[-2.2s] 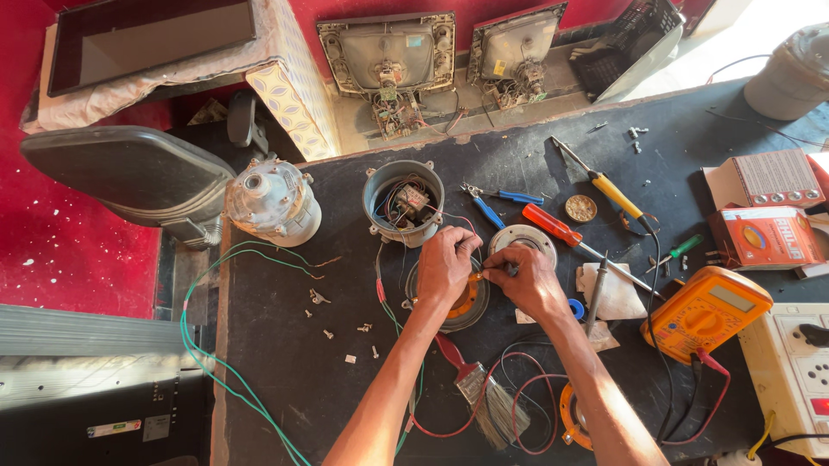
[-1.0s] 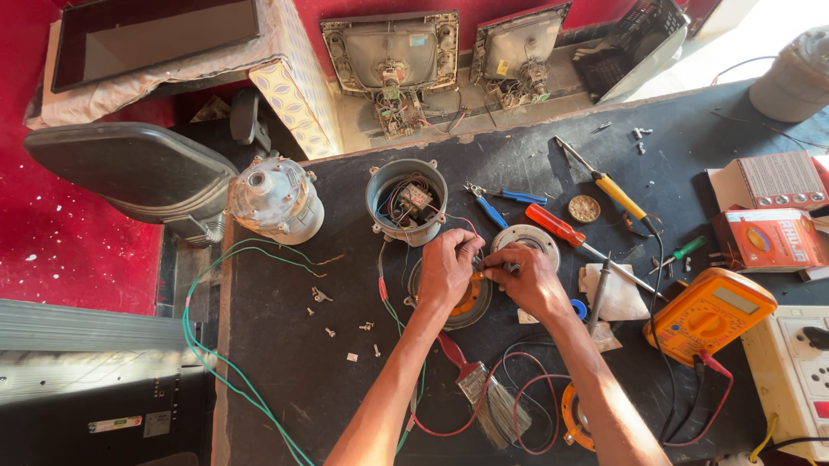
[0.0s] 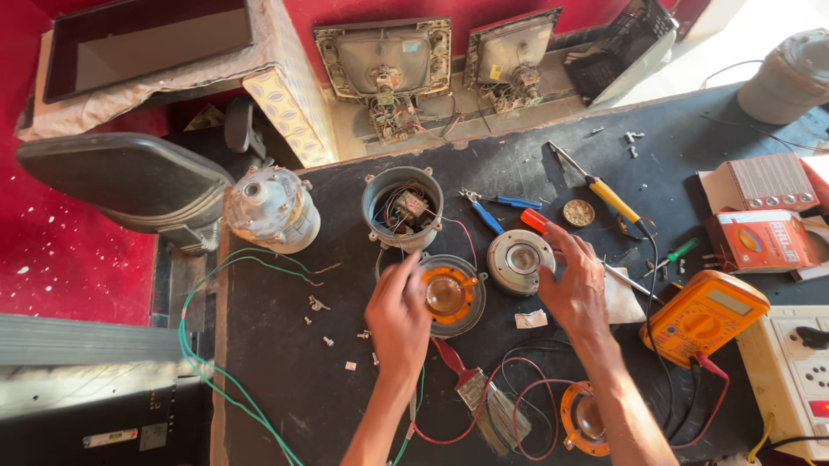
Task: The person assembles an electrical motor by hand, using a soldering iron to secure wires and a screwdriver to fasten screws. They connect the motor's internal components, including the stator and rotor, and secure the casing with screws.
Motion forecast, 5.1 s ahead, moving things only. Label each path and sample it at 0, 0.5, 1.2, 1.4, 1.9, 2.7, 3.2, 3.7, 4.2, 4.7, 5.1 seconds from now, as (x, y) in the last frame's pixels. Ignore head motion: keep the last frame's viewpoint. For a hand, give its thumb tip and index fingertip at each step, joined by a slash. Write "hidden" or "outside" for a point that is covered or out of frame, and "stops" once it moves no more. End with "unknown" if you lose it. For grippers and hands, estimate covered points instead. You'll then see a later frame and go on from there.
round metal magnet assembly: (521, 260) (514, 258) (541, 248) (543, 275) (590, 292) (538, 320) (580, 347) (577, 345) (564, 348) (557, 340) (549, 319)
grey metal cover with orange ring: (446, 295) (446, 295) (446, 295) (446, 295) (446, 295) (446, 295) (446, 295) (442, 298) (453, 289) (453, 284) (456, 279)
left hand: (413, 278)/(417, 254) (393, 364)/(397, 345) (446, 356)/(444, 335) (437, 303)/(489, 268) (457, 279)/(526, 239) (459, 297)/(459, 288) (541, 322)/(524, 304) (422, 326)/(422, 317) (424, 303)/(430, 300) (466, 333)/(431, 280) (456, 295)/(442, 271)
right hand: (541, 266)/(549, 223) (500, 293)/(541, 225) (511, 286)/(585, 214) (503, 331)/(585, 238) (670, 298)/(621, 243) (638, 283)/(607, 248) (608, 301)/(558, 297) (619, 367)/(571, 292) (598, 367)/(564, 293) (593, 358)/(555, 294) (576, 338)/(550, 277)

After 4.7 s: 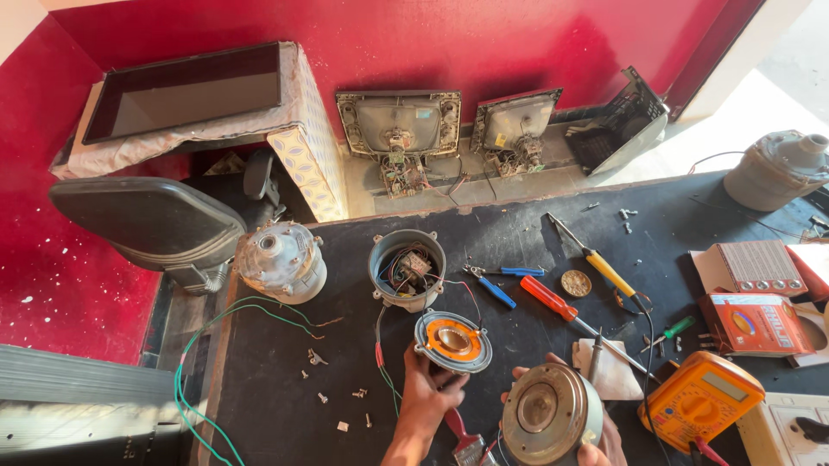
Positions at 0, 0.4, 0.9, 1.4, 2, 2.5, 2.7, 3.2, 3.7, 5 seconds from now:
round metal magnet assembly: (551, 414) (545, 397) (519, 362) (484, 328) (458, 314) (453, 319) (454, 319) (452, 318) (457, 315) (462, 314)
grey metal cover with orange ring: (452, 342) (455, 337) (432, 353) (416, 342) (417, 329) (422, 329) (424, 329) (421, 328) (423, 326) (432, 319)
left hand: (461, 392)/(431, 333) (454, 351)/(442, 326) (430, 381)/(425, 344) (412, 369)/(409, 324) (425, 352)/(419, 310) (427, 351)/(421, 311) (428, 351)/(422, 311) (427, 352)/(420, 310) (429, 348)/(422, 307) (438, 342)/(425, 301)
right hand: (586, 433)/(552, 360) (570, 411)/(547, 343) (541, 388)/(514, 305) (494, 360)/(476, 271) (464, 343)/(448, 264) (452, 350)/(443, 267) (451, 354)/(443, 268) (449, 352)/(443, 269) (456, 340)/(443, 268) (461, 342)/(447, 270)

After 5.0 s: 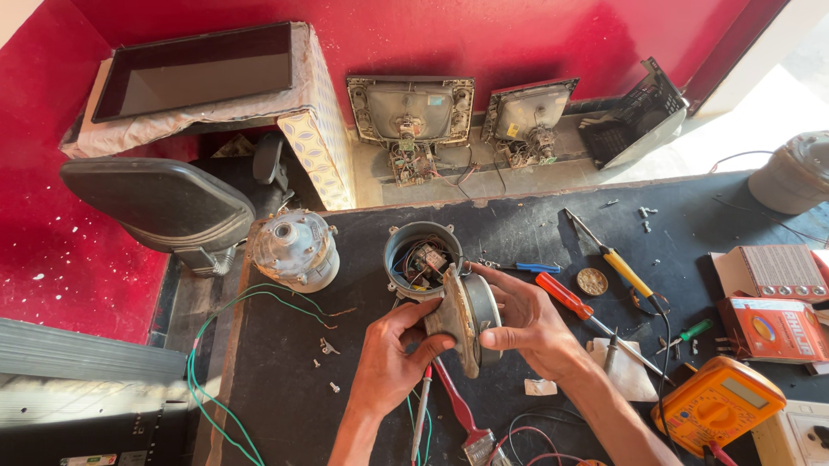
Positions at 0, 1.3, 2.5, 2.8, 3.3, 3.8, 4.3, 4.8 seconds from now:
grey metal cover with orange ring: (453, 320) (483, 320) (486, 329) (484, 337) (479, 339) (482, 339) (484, 334) (486, 330)
left hand: (456, 342)/(443, 299) (458, 314)/(470, 299) (471, 331)/(472, 309) (462, 338)/(468, 316) (459, 344)/(466, 317) (463, 345)/(446, 295) (461, 347)/(454, 294) (460, 341)/(466, 293)
right hand: (483, 344)/(466, 267) (521, 319)/(490, 303) (465, 356)/(503, 298) (465, 358)/(492, 313) (467, 362)/(482, 318) (473, 362)/(479, 316) (478, 360)/(479, 313) (487, 359)/(476, 310)

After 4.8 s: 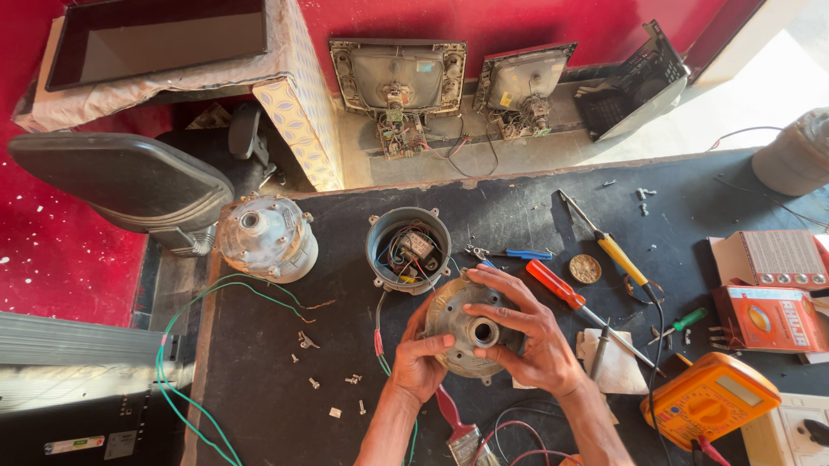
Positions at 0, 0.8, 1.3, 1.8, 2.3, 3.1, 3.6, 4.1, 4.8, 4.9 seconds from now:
grey metal cover with orange ring: (474, 328) (468, 320) (469, 315) (466, 311) (466, 312) (470, 302) (471, 302) (469, 303) (456, 308) (457, 308)
left hand: (447, 339)/(454, 285) (407, 308)/(446, 283) (418, 315)/(444, 289) (416, 309)/(437, 284) (406, 300)/(441, 284) (409, 312)/(429, 278) (410, 308)/(428, 280) (413, 309)/(429, 279) (430, 311)/(434, 290) (429, 312)/(433, 290)
right hand: (475, 359)/(463, 308) (467, 353)/(456, 299) (463, 340)/(466, 291) (454, 332)/(468, 288) (451, 334)/(470, 289) (457, 322)/(477, 280) (460, 324)/(477, 280) (458, 328)/(470, 281) (467, 330)/(492, 263) (495, 304)/(509, 255)

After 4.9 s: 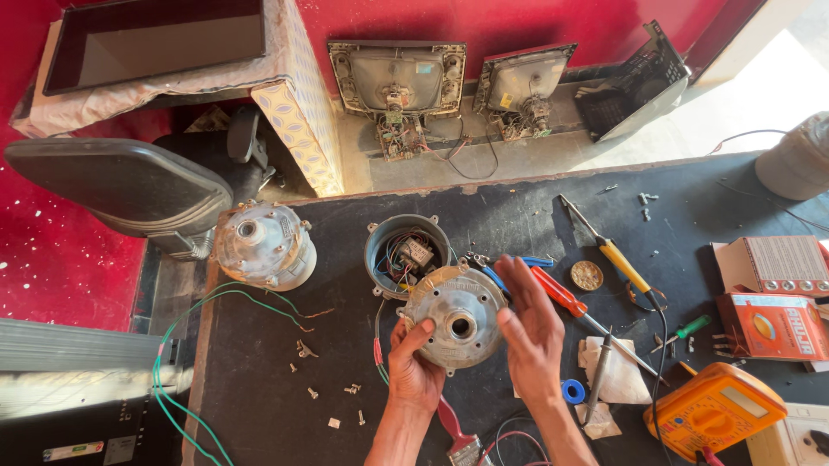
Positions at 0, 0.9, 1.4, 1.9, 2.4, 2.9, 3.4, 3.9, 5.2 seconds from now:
grey metal cover with orange ring: (456, 318) (439, 276) (446, 266) (444, 271) (445, 280) (442, 290) (438, 294) (446, 282) (446, 282)
red-handled screwdriver: (573, 304) (573, 304) (573, 304) (573, 304) (573, 304) (573, 304) (573, 304) (553, 287) (507, 245)
small metal screw: (352, 390) (352, 390) (352, 390) (411, 348) (490, 292) (426, 261) hidden hidden hidden
left hand: (427, 323)/(431, 300) (413, 270)/(418, 258) (424, 260)/(420, 249) (423, 265)/(419, 253) (420, 273)/(418, 261) stops
right hand: (494, 317)/(508, 265) (471, 259)/(467, 240) (400, 412)/(404, 396) (360, 394)/(356, 388) (505, 307)/(499, 294) (433, 256)/(431, 247) (422, 261)/(424, 252) (553, 323)/(568, 291) (495, 243)/(587, 207)

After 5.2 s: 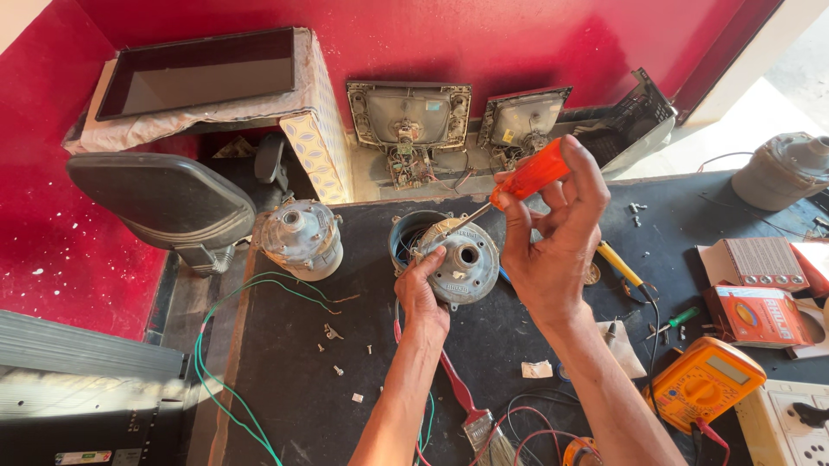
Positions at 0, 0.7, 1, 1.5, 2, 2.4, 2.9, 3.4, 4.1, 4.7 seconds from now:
red-handled screwdriver: (516, 185) (507, 186) (511, 194) (519, 207) (520, 203) (518, 195) (507, 186) (513, 190) (525, 303) (504, 325)
right hand: (506, 194)/(572, 153) (473, 176)/(534, 104) (469, 185)/(532, 108) (470, 189)/(536, 114) (474, 191)/(534, 116) (488, 182)/(545, 103) (489, 190)/(531, 120) (492, 191)/(534, 126) (509, 301)/(545, 277) (370, 399)/(348, 368)

